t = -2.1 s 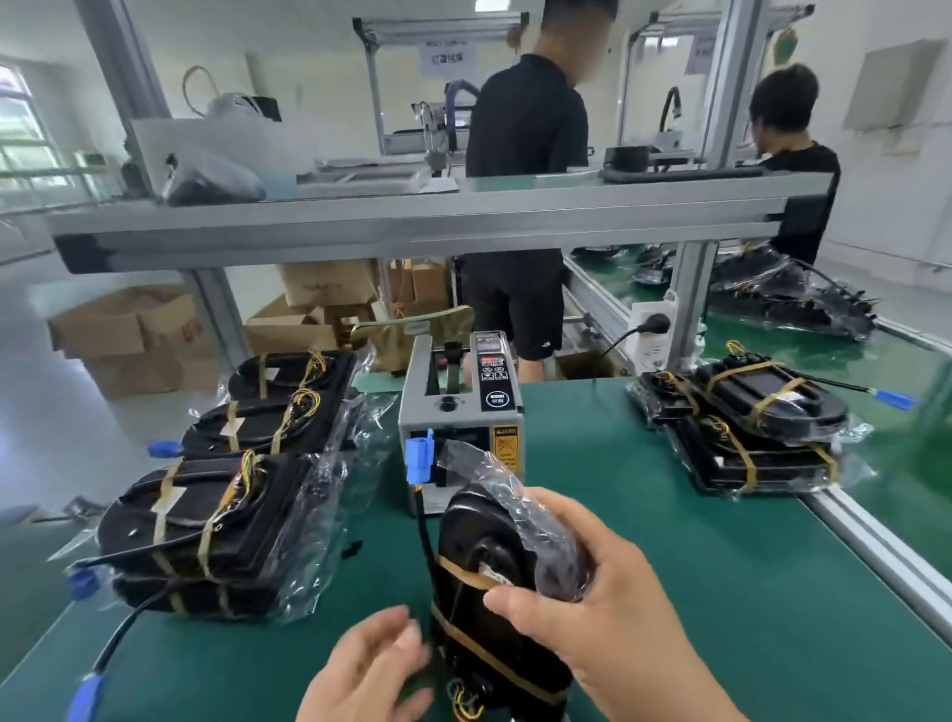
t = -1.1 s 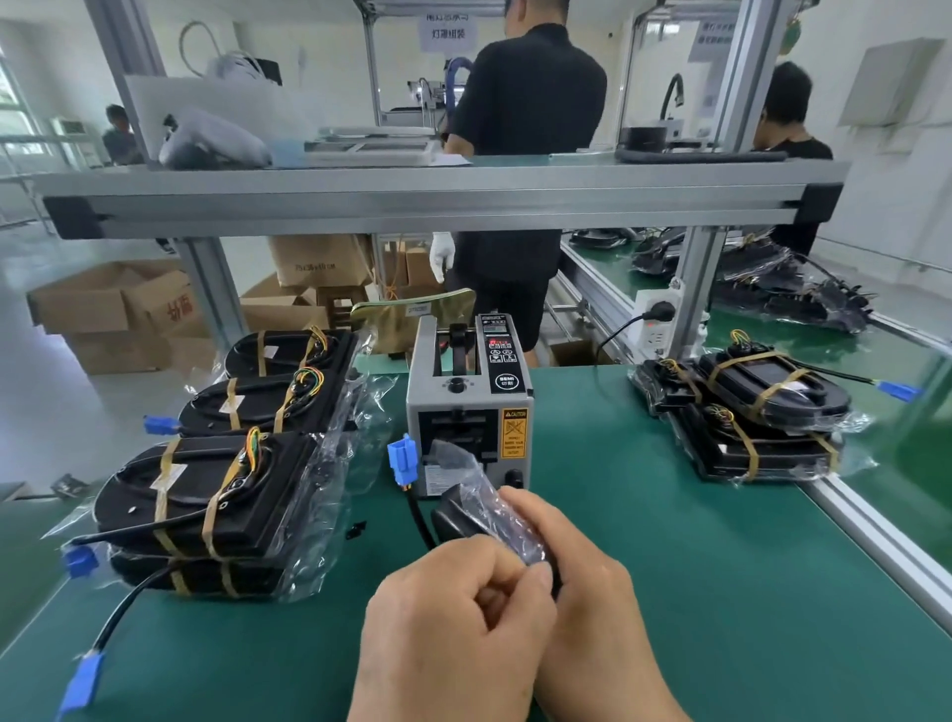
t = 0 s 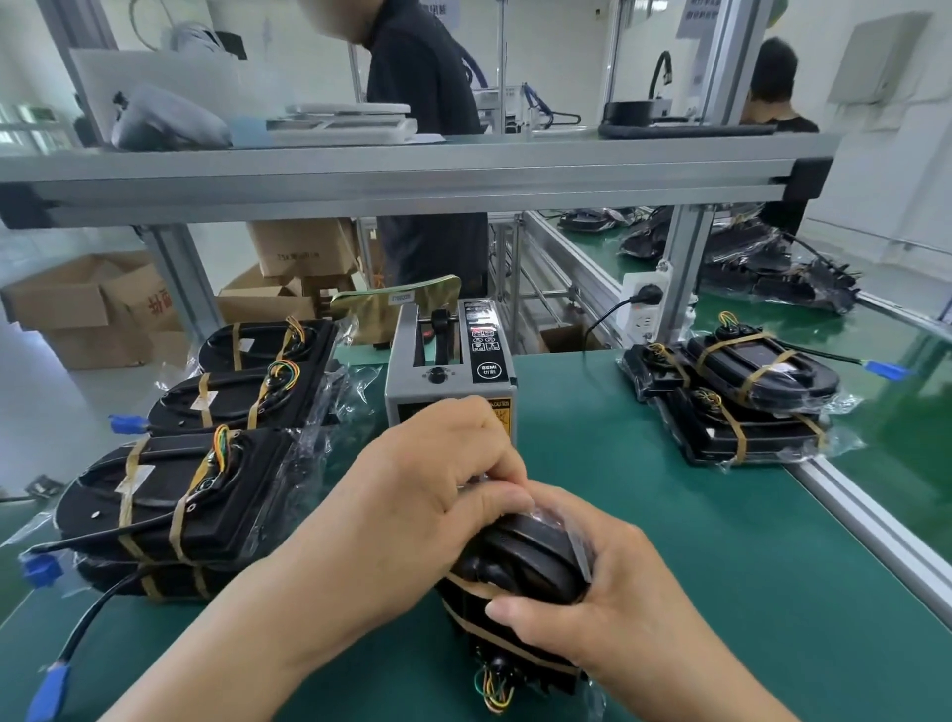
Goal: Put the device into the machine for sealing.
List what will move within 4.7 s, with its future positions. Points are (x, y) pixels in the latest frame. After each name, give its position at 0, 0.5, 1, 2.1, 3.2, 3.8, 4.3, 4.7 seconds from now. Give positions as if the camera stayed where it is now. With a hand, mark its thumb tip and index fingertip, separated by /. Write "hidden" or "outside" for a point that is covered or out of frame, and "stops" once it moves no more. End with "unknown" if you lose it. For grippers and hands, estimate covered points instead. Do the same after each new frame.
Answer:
black oval device with clear film, tan bands and blue connector: (516, 584) (520, 576) (519, 580) (519, 576) (555, 567) (547, 558) (540, 552) (540, 554)
left hand: (527, 490)/(520, 501) (530, 507)/(521, 482) (525, 472)/(515, 475) (509, 463)/(519, 440) (442, 422)/(447, 436) (428, 422)/(419, 451) (521, 483)/(525, 508) (525, 490)/(519, 514)
right hand: (497, 604)/(479, 498) (513, 600)/(497, 493) (509, 604)/(491, 494) (517, 604)/(497, 489) (540, 620)/(531, 498) (524, 603)/(528, 491) (510, 601)/(510, 495) (506, 604)/(514, 490)

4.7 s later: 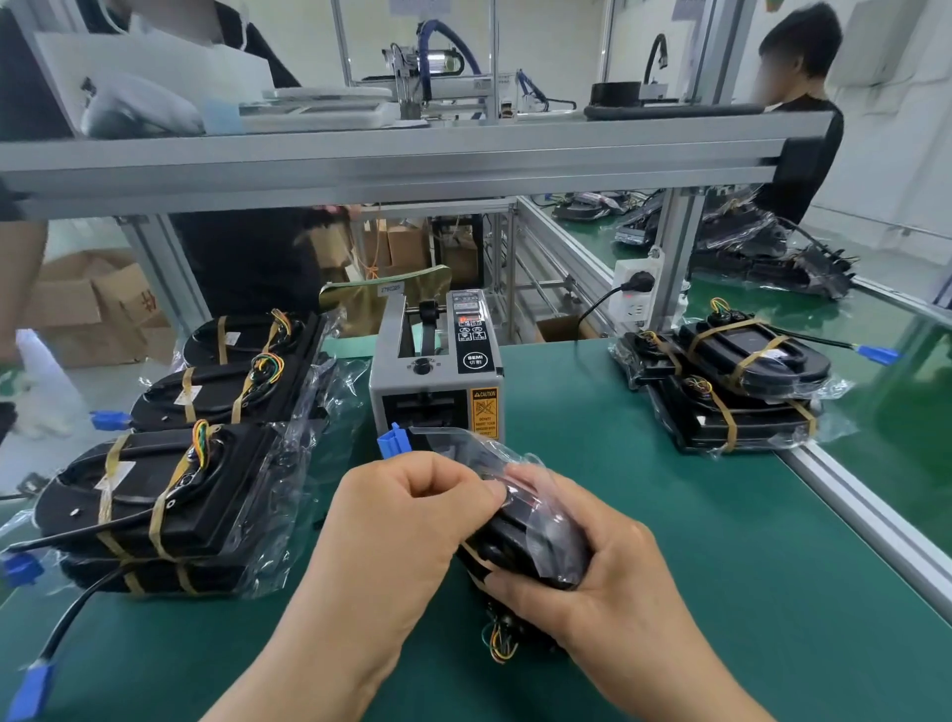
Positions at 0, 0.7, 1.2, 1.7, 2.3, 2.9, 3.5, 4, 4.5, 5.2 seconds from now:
black oval device with clear film, tan bands and blue connector: (519, 545) (520, 548) (515, 552) (516, 549) (539, 538) (471, 549) (487, 574) (494, 527) (525, 557) (527, 556)
left hand: (503, 480)/(497, 505) (516, 487)/(488, 484) (489, 467)/(473, 477) (511, 485)/(465, 476) (444, 502)/(404, 462) (466, 557)/(462, 464) (492, 595)/(492, 497) (390, 413)/(398, 419) (411, 425)/(408, 432) (422, 413)/(413, 417)
right hand: (487, 596)/(494, 480) (487, 596)/(497, 481) (487, 605)/(488, 484) (490, 594)/(488, 483) (542, 574)/(555, 452) (585, 538)/(578, 466) (525, 509)/(521, 528) (560, 496)/(557, 515) (589, 502)/(573, 520) (593, 496)/(578, 519)

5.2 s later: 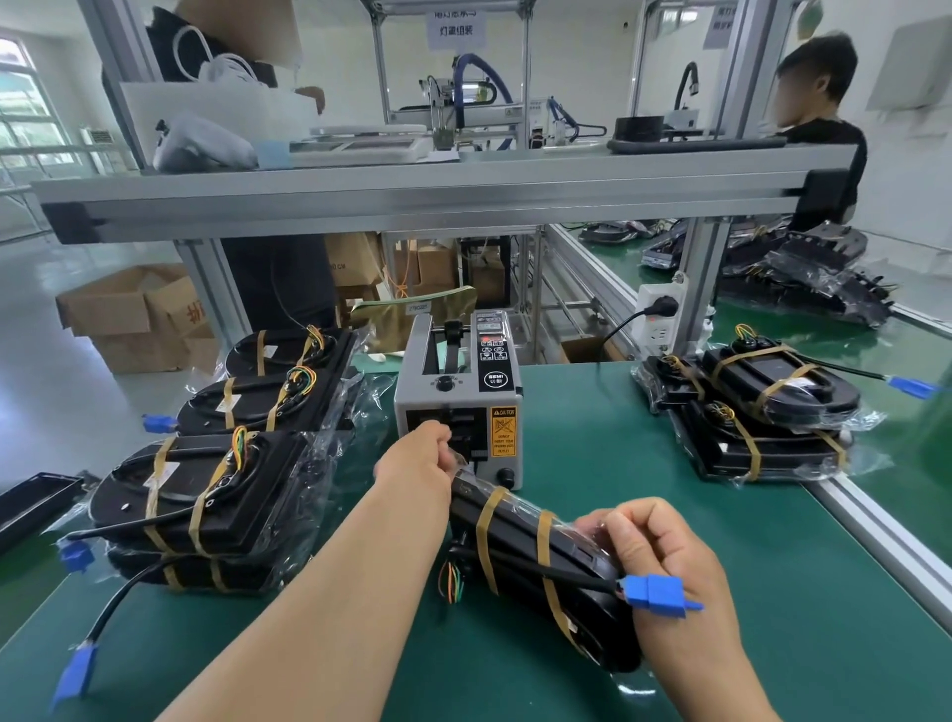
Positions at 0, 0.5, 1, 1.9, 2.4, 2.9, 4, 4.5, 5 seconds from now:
black oval device with clear film, tan bands and blue connector: (538, 572) (543, 586) (530, 585) (526, 572) (532, 573) (526, 569) (520, 559) stops
left hand: (443, 429)/(434, 432) (531, 521)/(542, 540) (545, 575)/(543, 594) (552, 584)/(527, 599) (565, 589)/(513, 578) (532, 556)/(515, 565) (451, 430)/(453, 435) (434, 442)/(427, 452) (474, 467)/(464, 487)
right hand: (606, 516)/(590, 538) (595, 528)/(579, 557) (582, 548)/(564, 575) (581, 549)/(565, 570) (589, 546)/(570, 569) (512, 611)/(548, 550) (532, 594)/(550, 553) (532, 597)/(550, 552) (527, 602)/(546, 559)

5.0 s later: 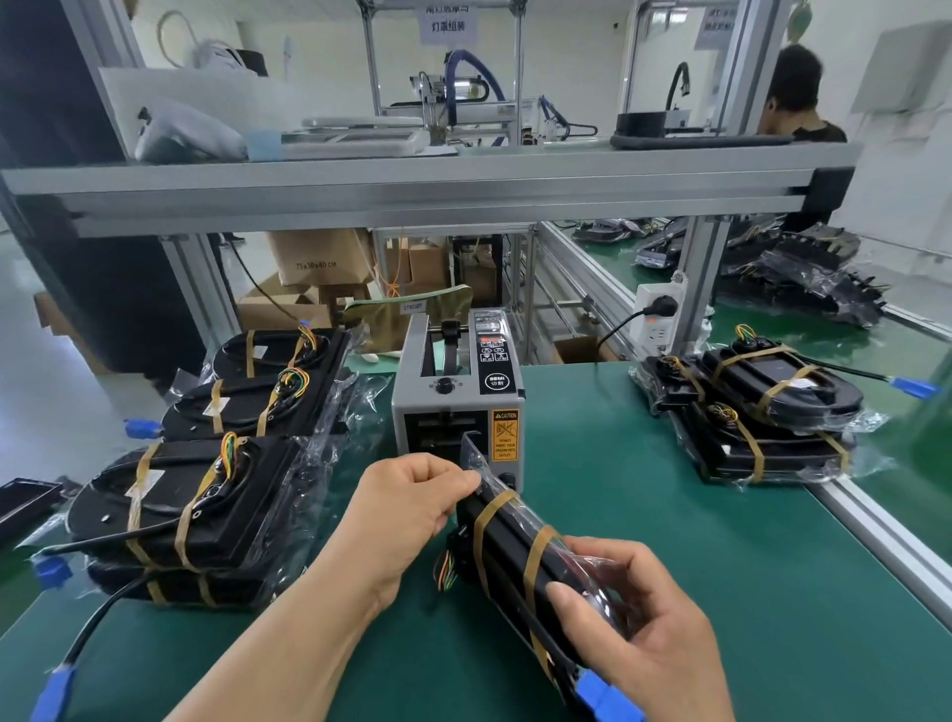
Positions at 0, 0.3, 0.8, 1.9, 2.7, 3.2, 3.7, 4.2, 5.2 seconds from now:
black oval device with clear film, tan bands and blue connector: (524, 573) (526, 577) (525, 578) (527, 581) (531, 560) (587, 591) (589, 572) (592, 582) (565, 604)
left hand: (477, 474)/(468, 496) (481, 473)/(472, 496) (483, 470)/(467, 488) (468, 475)/(472, 470) (408, 433)/(429, 433) (435, 452)/(441, 462) (448, 434)/(450, 446) (439, 439)/(431, 446) (554, 548)/(531, 562)
right hand: (537, 616)/(557, 572) (535, 615)/(558, 570) (535, 617)/(557, 569) (539, 582)/(551, 545) (560, 587)/(523, 476) (571, 657)/(597, 505) (586, 662)/(587, 522) (583, 679)/(595, 537) (528, 699)/(543, 554)

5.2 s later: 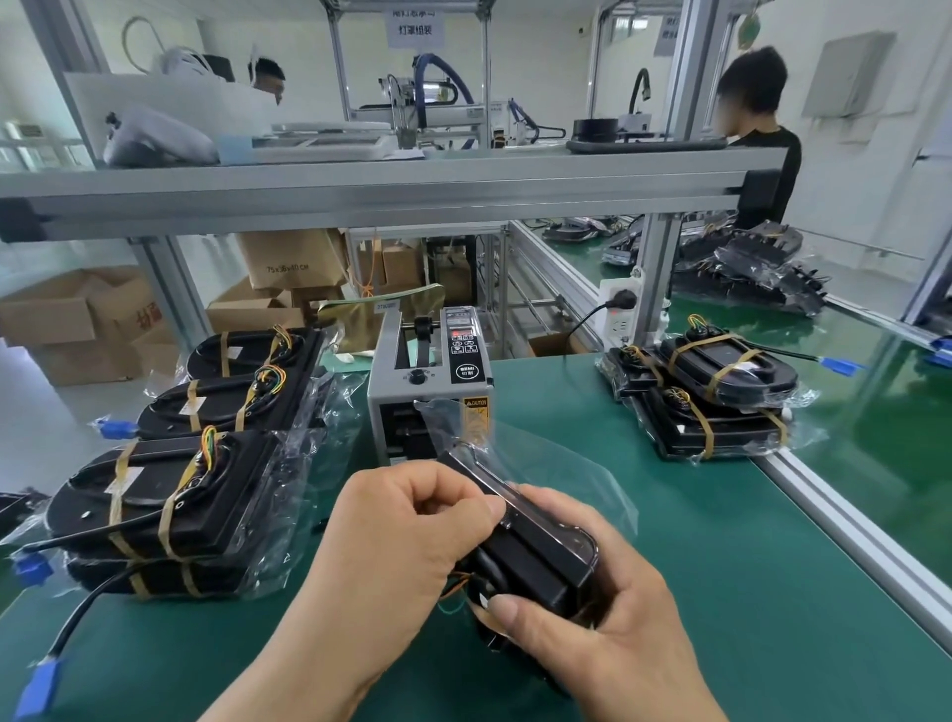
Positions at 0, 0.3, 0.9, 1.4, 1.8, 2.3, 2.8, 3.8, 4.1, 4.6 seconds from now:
black oval device with clear film, tan bands and blue connector: (524, 554) (521, 554) (516, 552) (517, 555) (527, 550) (482, 528) (468, 551) (465, 558) (487, 567) (500, 571)
left hand: (513, 505)/(494, 521) (502, 502)/(486, 522) (492, 486)/(465, 477) (498, 515)/(451, 492) (456, 466)/(439, 456) (474, 539)/(476, 472) (474, 578)/(478, 495) (447, 435)/(442, 439) (408, 435)/(414, 439) (418, 425)/(419, 432)
right hand: (493, 638)/(504, 511) (491, 642)/(498, 516) (485, 633)/(499, 505) (487, 640)/(498, 508) (531, 637)/(533, 506) (574, 591)/(571, 480) (550, 536)/(541, 490) (553, 573)/(545, 517) (570, 598)/(572, 540) (576, 633)/(576, 564)

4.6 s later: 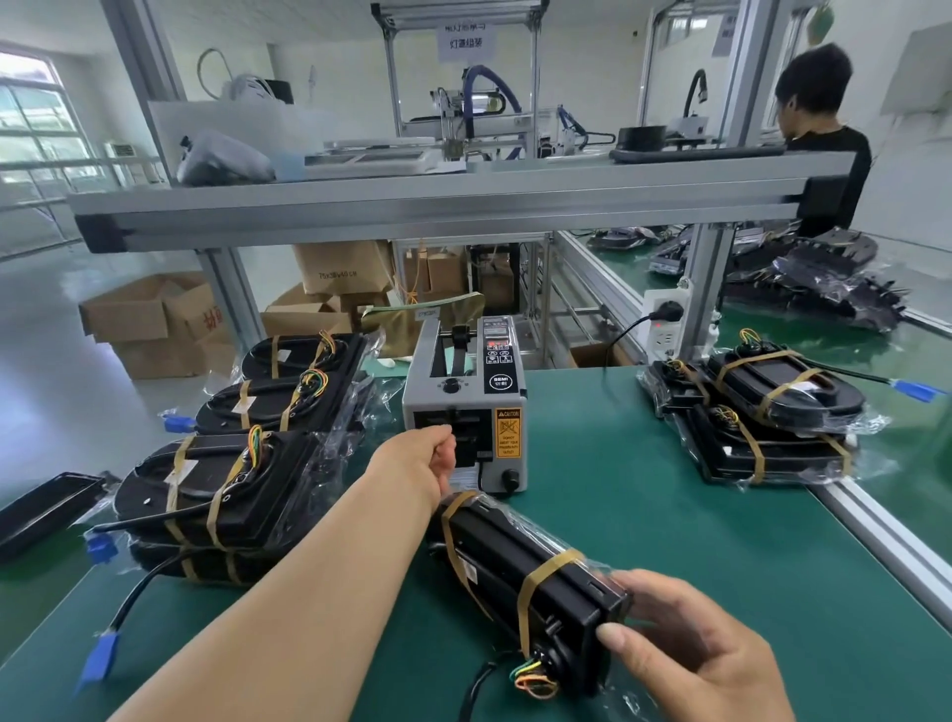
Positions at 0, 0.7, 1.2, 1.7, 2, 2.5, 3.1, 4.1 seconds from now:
black oval device with clear film, tan bands and blue connector: (524, 588) (540, 602) (552, 621) (560, 613) (561, 613) (555, 619) (562, 615) (544, 610)
left hand: (451, 433)/(451, 440) (548, 548)/(538, 580) (579, 584)/(577, 600) (577, 591)/(574, 599) (578, 599)/(566, 581) (580, 568)/(558, 565) (584, 592)/(562, 564) (563, 572)/(552, 569)
right hand: (600, 661)/(603, 588) (581, 657)/(595, 607) (576, 657)/(596, 614) (577, 655)/(597, 609) (577, 658)/(598, 613) (575, 656)/(592, 612) (578, 652)/(597, 606) (576, 649)/(594, 599)

